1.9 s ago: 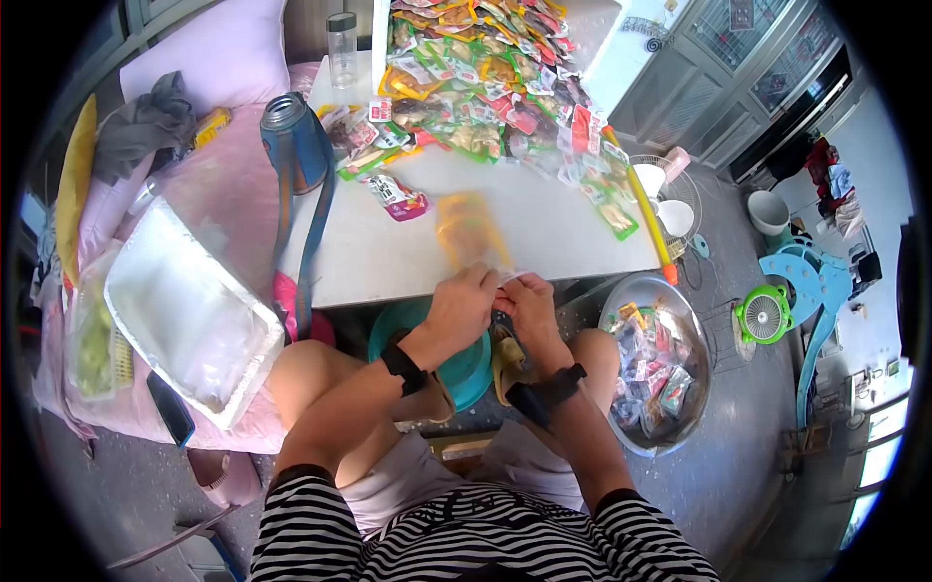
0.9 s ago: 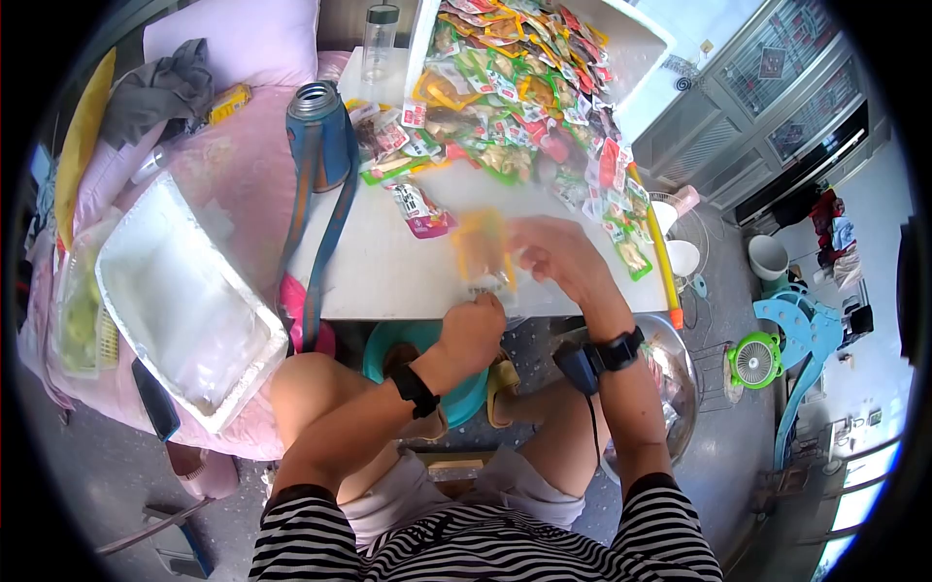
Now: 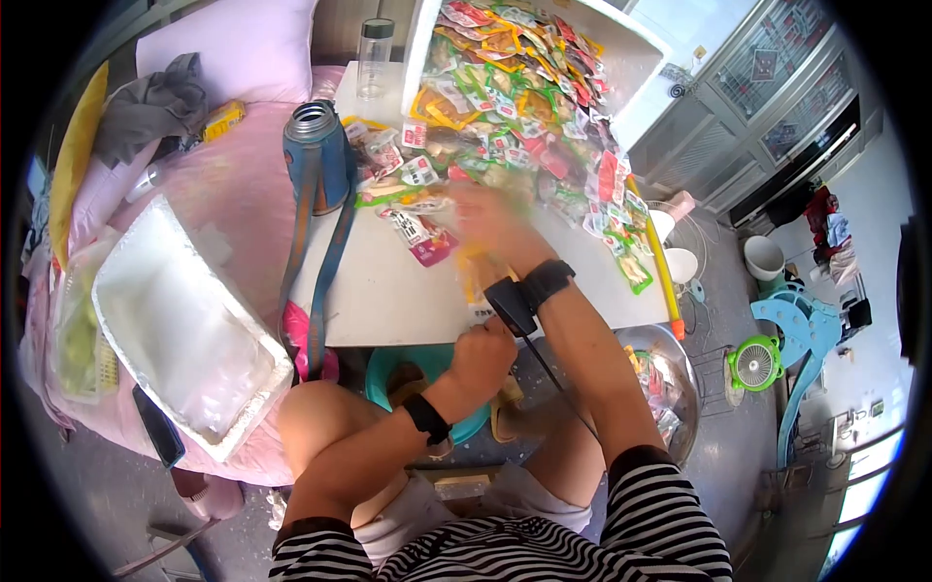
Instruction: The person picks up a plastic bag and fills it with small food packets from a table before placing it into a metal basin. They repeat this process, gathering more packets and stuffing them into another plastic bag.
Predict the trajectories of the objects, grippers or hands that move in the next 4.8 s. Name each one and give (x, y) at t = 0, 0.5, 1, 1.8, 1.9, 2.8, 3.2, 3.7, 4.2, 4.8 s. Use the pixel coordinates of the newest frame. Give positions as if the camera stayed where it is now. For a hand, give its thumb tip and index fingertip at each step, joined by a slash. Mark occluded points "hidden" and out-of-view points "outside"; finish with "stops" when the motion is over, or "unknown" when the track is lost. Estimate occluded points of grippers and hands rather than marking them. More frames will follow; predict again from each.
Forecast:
clear plastic bag with yellow packets: (482, 276) (499, 280) (508, 285) (518, 284) (515, 282) (525, 290) (547, 318) (583, 422) (690, 426) (672, 436)
yellow food packet: (434, 198) (571, 278) (604, 335) (517, 282) (513, 279) (523, 287) (544, 315) (582, 423) (687, 427) hidden
left hand: (491, 352)/(494, 337) (499, 345)/(507, 332) (514, 339)/(514, 339) (518, 341)/(534, 323) (518, 341)/(533, 322) (511, 359)/(533, 334) (526, 354)/(539, 346) (545, 385)/(562, 375) (553, 377)/(558, 366) (528, 345)/(532, 341)
right hand: (460, 205)/(453, 198) (569, 282)/(597, 271) (622, 342)/(617, 339) (552, 327)/(547, 316) (545, 337)/(542, 324) (569, 320)/(561, 329) (588, 347)/(601, 337) (600, 411)/(608, 411) (722, 440)/(724, 424) (676, 451)/(674, 454)

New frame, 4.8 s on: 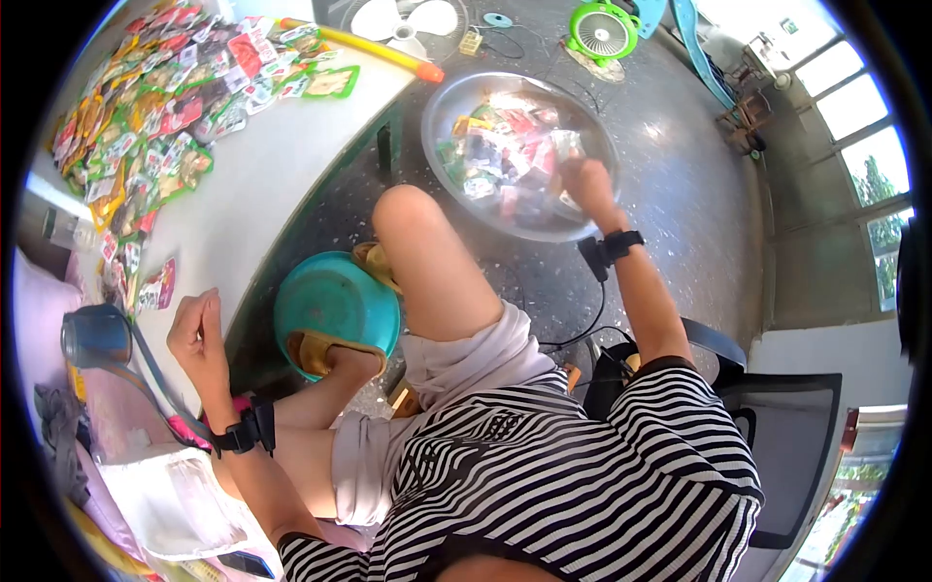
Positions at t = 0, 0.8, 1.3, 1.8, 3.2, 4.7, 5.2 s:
clear plastic bag: hidden hidden hidden (195, 512) (178, 284) (183, 270) (182, 257)
left hand: (212, 300)/(214, 292) (189, 323)/(178, 321) (151, 332)/(158, 333) (131, 348)/(138, 352) (227, 296)/(220, 292) (209, 274)/(213, 276) (227, 287)/(216, 261)
right hand: (562, 173)/(565, 177) (184, 262)/(187, 261) (147, 461)/(145, 457) (193, 499)/(182, 490) (214, 240)/(209, 227) (206, 234)/(216, 240) (227, 219)/(215, 212)

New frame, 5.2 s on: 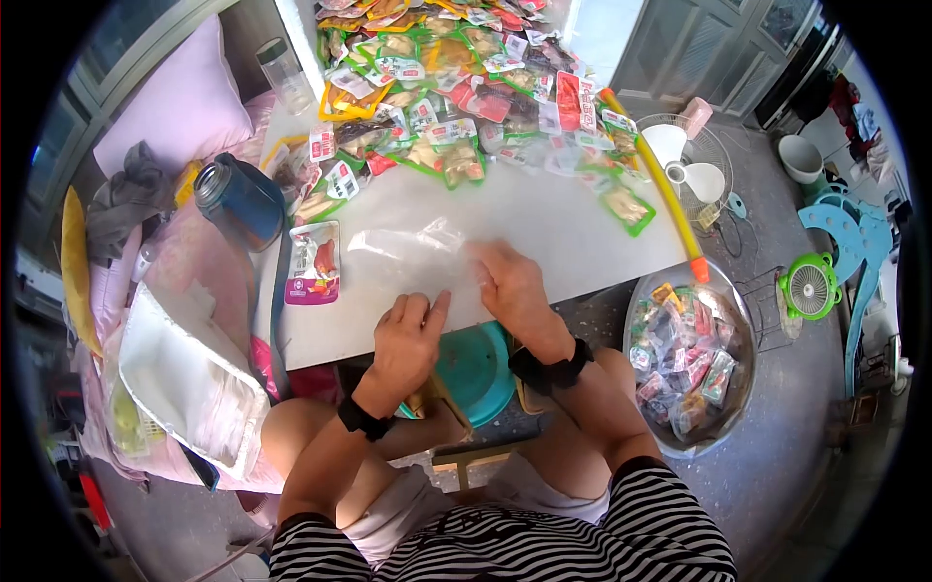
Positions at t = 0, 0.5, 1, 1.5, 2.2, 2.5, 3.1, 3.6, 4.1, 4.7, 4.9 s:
clear plastic bag: (409, 256) (430, 246) (419, 237) (410, 238) (405, 240) (401, 241) (401, 244) (393, 251) (400, 265) (389, 266) (391, 269)
green food packet: (625, 204) (625, 204) (613, 205) (492, 248) stops
green food packet: hidden hidden hidden (603, 150) (589, 159) (562, 210) (582, 219) (481, 330) (427, 302) (374, 285) (365, 294)
left hand: (431, 324)/(443, 296) (427, 320)/(436, 294) (432, 316)/(438, 291) (434, 313)/(437, 290) (432, 314)/(434, 290) (432, 314)/(434, 292) (421, 307)/(425, 292) (418, 304)/(421, 289) (429, 325)/(438, 299) (413, 327)/(426, 305) (409, 331)/(416, 313)
right hand: (481, 267)/(476, 252) (480, 284)/(479, 244) (603, 228)/(624, 205) (533, 244)/(539, 226) (567, 184)/(564, 181) (568, 244)/(567, 240) (573, 241)/(595, 223) (514, 302)/(507, 300) (479, 302)/(472, 300) (455, 305)/(445, 300) (452, 338)/(438, 319)

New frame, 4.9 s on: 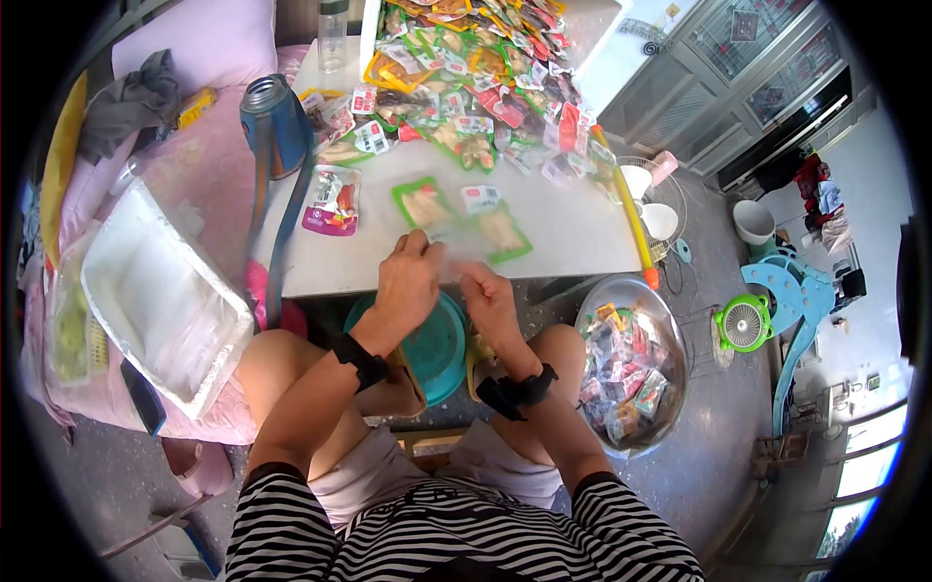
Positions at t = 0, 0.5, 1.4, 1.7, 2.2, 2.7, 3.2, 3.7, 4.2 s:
clear plastic bag: (427, 211) (427, 202) (430, 208) (428, 206) (425, 208) (420, 202) (413, 211) (403, 212) (393, 213)
green food packet: (495, 224) (495, 224) (516, 230) (507, 235) (520, 281) (486, 282) (410, 222) (404, 212) (394, 213)
green food packet: (430, 211) (432, 199) (443, 201) (438, 200) (428, 206) (419, 202) (415, 201) (394, 206) (380, 208)
left hand: (429, 268)/(440, 252) (421, 268)/(431, 255) (425, 273)/(420, 271) (423, 273)/(420, 270) (428, 263)/(426, 264) (425, 257)/(423, 255) (433, 267)/(440, 251) (430, 277)/(438, 257) (412, 284)/(413, 268)
right hand: (465, 281)/(456, 262) (439, 276)/(441, 275) (531, 233)/(553, 200) (522, 241)/(536, 215) (545, 289)/(541, 278) (511, 288)/(506, 277) (448, 251)/(438, 246) (436, 239)/(430, 237) (464, 214)/(454, 218)

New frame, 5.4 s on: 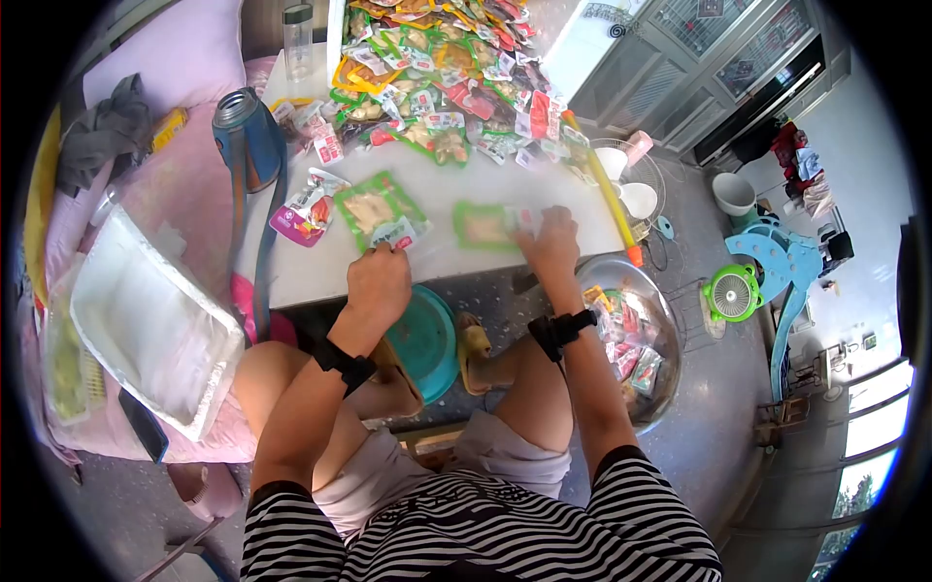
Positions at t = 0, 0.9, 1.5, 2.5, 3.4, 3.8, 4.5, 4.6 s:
clear plastic bag: (382, 214) (373, 216) (375, 215) (377, 206) (554, 287) (694, 322) hidden hidden
green food packet: (382, 214) (373, 216) (373, 213) (377, 206) (546, 288) (692, 319) hidden hidden
green food packet: (382, 210) (371, 213) (372, 211) (376, 203) (546, 288) (692, 319) hidden hidden
green food packet: (494, 226) (465, 278) (383, 216) (379, 207) (541, 286) (692, 319) hidden hidden
left hand: (401, 270)/(395, 267) (404, 265)/(401, 263) (407, 266)/(408, 260) (415, 288)/(414, 239) (454, 301)/(465, 280) (455, 292)/(464, 277) (343, 217)/(347, 194) (224, 228)/(220, 203)
right hand: (514, 234)/(544, 209) (471, 283)/(467, 279) (419, 237)/(414, 239) (465, 222)/(462, 229) (609, 280)/(593, 274) (701, 334)/(695, 328) (640, 333)/(631, 327) (628, 324)/(616, 318)

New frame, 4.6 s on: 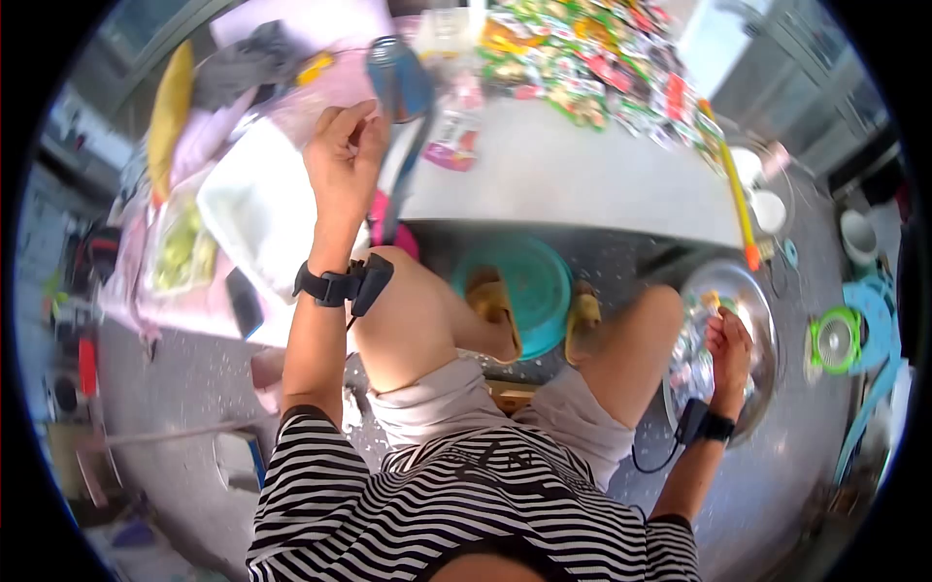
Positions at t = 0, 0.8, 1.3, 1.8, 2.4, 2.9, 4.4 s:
clear plastic bag: hidden (287, 210) (471, 104) (550, 176) (529, 158) (534, 163) (534, 165)
green food packet: hidden (587, 106) (587, 106) (587, 106) (587, 106) (593, 109) (591, 237)
left hand: (375, 126)/(374, 107) (279, 206)/(279, 208) (513, 176)/(512, 174) (532, 179)/(532, 174) (518, 209)/(524, 196) (531, 218)/(535, 209) (546, 215)/(555, 206)
right hand: (729, 316)/(721, 308) (686, 281)/(673, 272) (588, 204)/(573, 214) (564, 210)/(563, 225) (601, 127)/(599, 136) (582, 116)/(597, 125) (604, 231)/(601, 234)

